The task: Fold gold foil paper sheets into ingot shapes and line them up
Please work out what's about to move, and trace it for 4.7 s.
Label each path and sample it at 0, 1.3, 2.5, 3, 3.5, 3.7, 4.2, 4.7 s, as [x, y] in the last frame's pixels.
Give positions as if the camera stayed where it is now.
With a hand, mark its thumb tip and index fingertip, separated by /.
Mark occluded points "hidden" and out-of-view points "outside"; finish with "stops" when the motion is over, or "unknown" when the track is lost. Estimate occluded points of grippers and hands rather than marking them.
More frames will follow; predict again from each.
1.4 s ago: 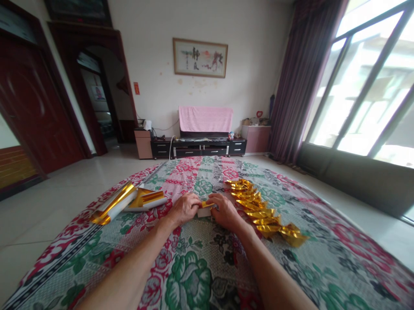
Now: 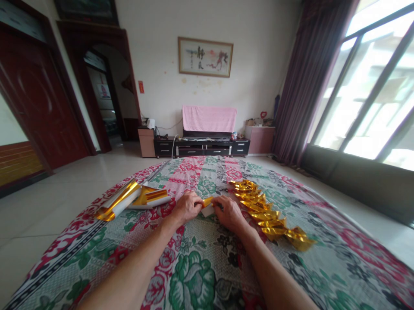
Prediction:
right hand: [217, 207]/[211, 204] [217, 208]/[210, 207] [209, 216]/[205, 211] [206, 213]/[205, 211] [208, 213]/[206, 212] [208, 210]/[207, 212] [209, 208]/[209, 213] [210, 207]/[210, 212]

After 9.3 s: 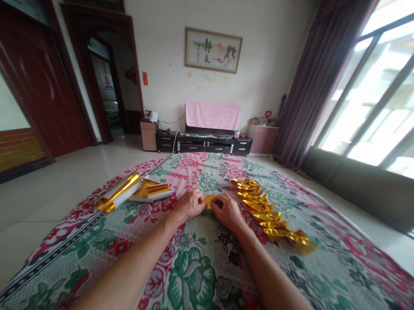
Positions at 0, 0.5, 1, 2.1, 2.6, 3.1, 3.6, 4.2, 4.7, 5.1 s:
left hand: [203, 203]/[202, 206] [204, 204]/[202, 206] [204, 204]/[202, 206] [201, 201]/[206, 204] [202, 203]/[210, 206] [202, 206]/[214, 204] [205, 205]/[212, 206] [204, 204]/[211, 203] [204, 204]/[210, 201] [209, 201]/[214, 201]
right hand: [214, 204]/[212, 205] [214, 206]/[211, 204] [211, 205]/[208, 198] [214, 207]/[213, 204] [222, 203]/[216, 198] [224, 202]/[219, 194] [226, 202]/[218, 201] [218, 202]/[215, 201] stops

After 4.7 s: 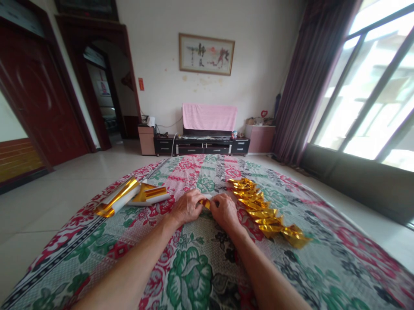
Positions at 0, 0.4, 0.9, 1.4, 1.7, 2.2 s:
right hand: [214, 202]/[212, 205] [215, 199]/[212, 203] [219, 199]/[214, 199] [215, 202]/[210, 200] [214, 202]/[212, 194] [212, 203]/[209, 199]

